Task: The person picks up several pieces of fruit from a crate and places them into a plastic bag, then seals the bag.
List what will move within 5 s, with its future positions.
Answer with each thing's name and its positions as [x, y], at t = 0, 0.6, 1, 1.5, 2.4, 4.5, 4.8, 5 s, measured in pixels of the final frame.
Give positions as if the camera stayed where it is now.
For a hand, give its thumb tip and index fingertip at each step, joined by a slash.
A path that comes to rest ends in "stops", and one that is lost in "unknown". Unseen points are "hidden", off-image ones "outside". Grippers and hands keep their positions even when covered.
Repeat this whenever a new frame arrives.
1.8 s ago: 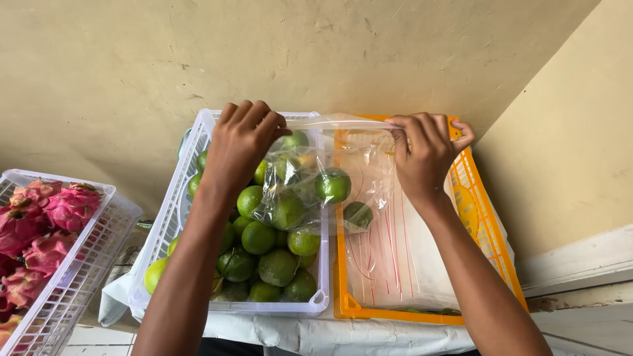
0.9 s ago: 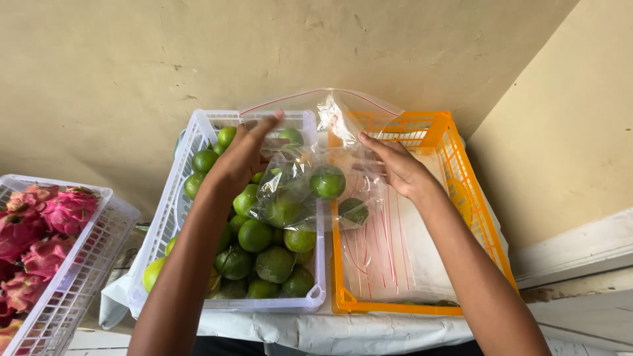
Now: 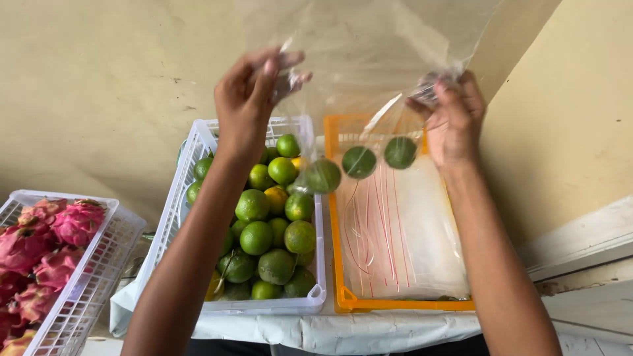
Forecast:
clear zip bag with three green citrus fruits: [371, 89] [411, 75] [402, 83] [388, 110] [372, 129] stops
empty clear zip bag with red seal: [401, 229] [401, 229] [401, 229] [401, 229] [401, 229] hidden hidden [398, 189]
left hand: [275, 64]/[285, 54] [341, 42]/[348, 43] [338, 51]/[343, 57] [368, 149]/[369, 144] [369, 186]/[371, 162] [391, 258]/[412, 224] [398, 197]/[396, 149] [369, 164]/[339, 79]
right hand: [437, 88]/[446, 83] [467, 72]/[481, 74] [454, 72]/[462, 71] [421, 136]/[433, 128] [370, 212]/[398, 219] unknown

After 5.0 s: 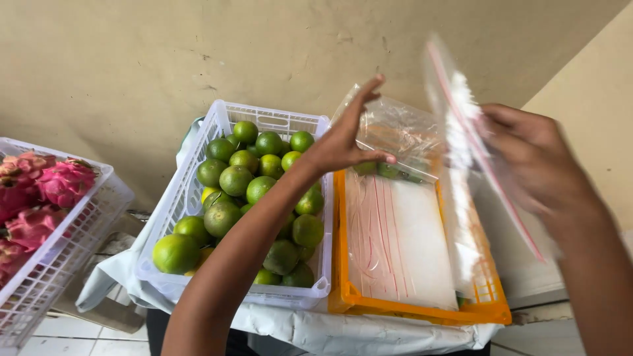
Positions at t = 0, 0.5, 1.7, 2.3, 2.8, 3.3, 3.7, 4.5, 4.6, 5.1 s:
empty clear zip bag with red seal: [470, 168] [383, 148] [329, 171] [378, 142] [333, 160] [292, 187] [294, 176] [311, 178] stops
left hand: [396, 163]/[380, 80] [321, 89]/[347, 92] [318, 86]/[321, 75] [305, 105]/[306, 88] [345, 107]/[345, 104] [376, 163]/[353, 174] [352, 142]/[349, 157] [377, 138]/[369, 149] [375, 144]/[367, 162] [366, 127]/[366, 141]
right hand: [480, 128]/[468, 117] [403, 84]/[392, 86] [393, 147]/[386, 143] [452, 123]/[446, 123] [412, 133]/[406, 129] [354, 180]/[360, 175] [363, 156]/[368, 166] [383, 145]/[377, 152] [378, 151]/[374, 160] [384, 146]/[386, 148]

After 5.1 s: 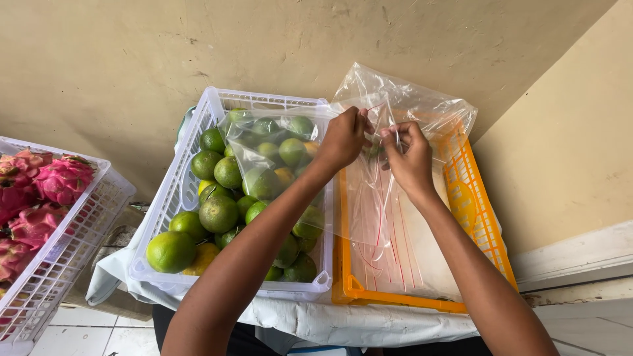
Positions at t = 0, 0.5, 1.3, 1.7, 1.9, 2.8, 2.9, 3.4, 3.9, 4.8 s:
empty clear zip bag with red seal: [312, 170] [320, 168] [346, 158] [373, 134] [362, 127] [363, 146] [366, 146] [372, 151] [373, 155] [377, 150]
left hand: [368, 111]/[369, 127] [388, 133]/[365, 127] [394, 132]/[376, 129] [375, 128]/[369, 113] [382, 127]/[377, 120] [344, 133]/[345, 112] [340, 125]/[339, 108] [380, 143]/[367, 134] [376, 138]/[369, 132] [372, 136]/[361, 130]
right hand: [388, 131]/[390, 134] [388, 127]/[390, 138] [387, 127]/[393, 132] [416, 118]/[426, 122] [409, 119]/[417, 118] [384, 144]/[392, 130] [398, 139]/[401, 127] [383, 135]/[389, 127] [384, 131]/[382, 136] [378, 136]/[375, 135]

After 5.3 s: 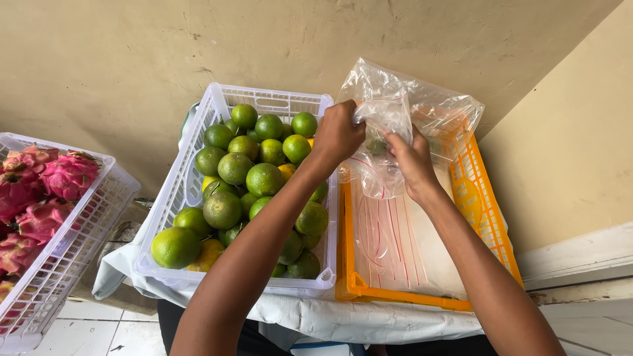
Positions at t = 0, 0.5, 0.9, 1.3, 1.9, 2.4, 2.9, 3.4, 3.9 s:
empty clear zip bag with red seal: [378, 143] [379, 149] [382, 149] [379, 149] [379, 152] [382, 152] [390, 143] [385, 136] [388, 128]
left hand: [363, 123]/[357, 120] [362, 129]/[353, 119] [380, 144]/[363, 128] [354, 134]/[349, 122] [370, 135]/[361, 121] [372, 134]/[358, 126] [383, 141]/[363, 132] [366, 136]/[356, 119] [352, 133]/[353, 115]
right hand: [386, 132]/[389, 131] [393, 139]/[393, 126] [378, 132]/[390, 124] [393, 155]/[392, 128] [377, 141]/[389, 129] [401, 136]/[401, 135] [399, 130]/[412, 126] [380, 151]/[390, 129] [396, 132]/[407, 120]

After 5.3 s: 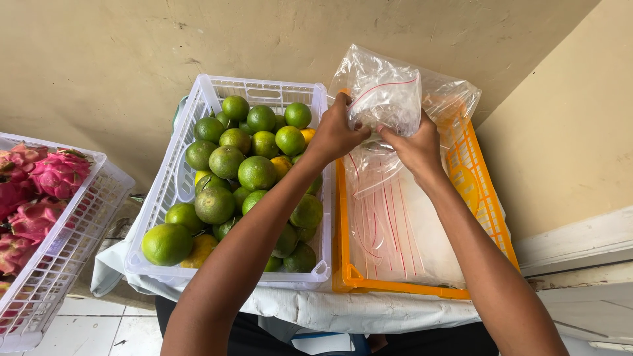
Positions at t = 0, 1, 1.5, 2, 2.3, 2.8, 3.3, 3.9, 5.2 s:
empty clear zip bag with red seal: [381, 126] [382, 138] [385, 143] [375, 148] [356, 148] [300, 142] [280, 122] [291, 159] [294, 163]
left hand: [367, 130]/[354, 107] [377, 149]/[358, 128] [371, 144]/[364, 122] [387, 113]/[346, 98] [358, 107]/[352, 93] [280, 113]/[292, 82] [279, 101]/[276, 52] [292, 161]/[290, 109] [280, 148]/[272, 121]
right hand: [380, 128]/[396, 115] [392, 128]/[404, 111] [380, 119]/[393, 114] [381, 117]/[381, 124] [363, 117]/[363, 122] [312, 124]/[314, 86] [300, 103]/[284, 77] [245, 162]/[264, 91] [262, 172]/[274, 110]

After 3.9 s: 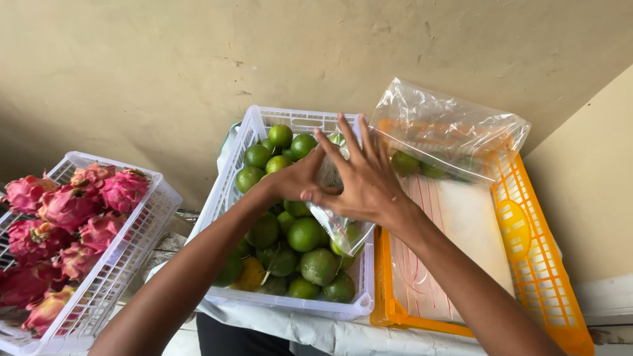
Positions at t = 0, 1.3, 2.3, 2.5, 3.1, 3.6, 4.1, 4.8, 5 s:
green citrus fruit: [299, 205] [299, 205] [299, 197] [299, 188] [345, 150] [340, 165] [343, 168] [339, 163] [336, 163]
left hand: [343, 196]/[340, 144] [328, 180]/[320, 154] [320, 143]/[320, 155] [317, 137]/[322, 153] [324, 163]/[319, 154] [328, 189]/[320, 152] [321, 189]/[321, 153] [329, 163]/[322, 161] [316, 160]/[317, 150]
right hand: [300, 196]/[319, 130] [314, 204]/[325, 145] [313, 214]/[285, 185] [307, 209]/[294, 175] [365, 150]/[343, 134] [331, 171]/[337, 139] [342, 192]/[337, 151] [342, 179]/[342, 145] [343, 179]/[336, 146]

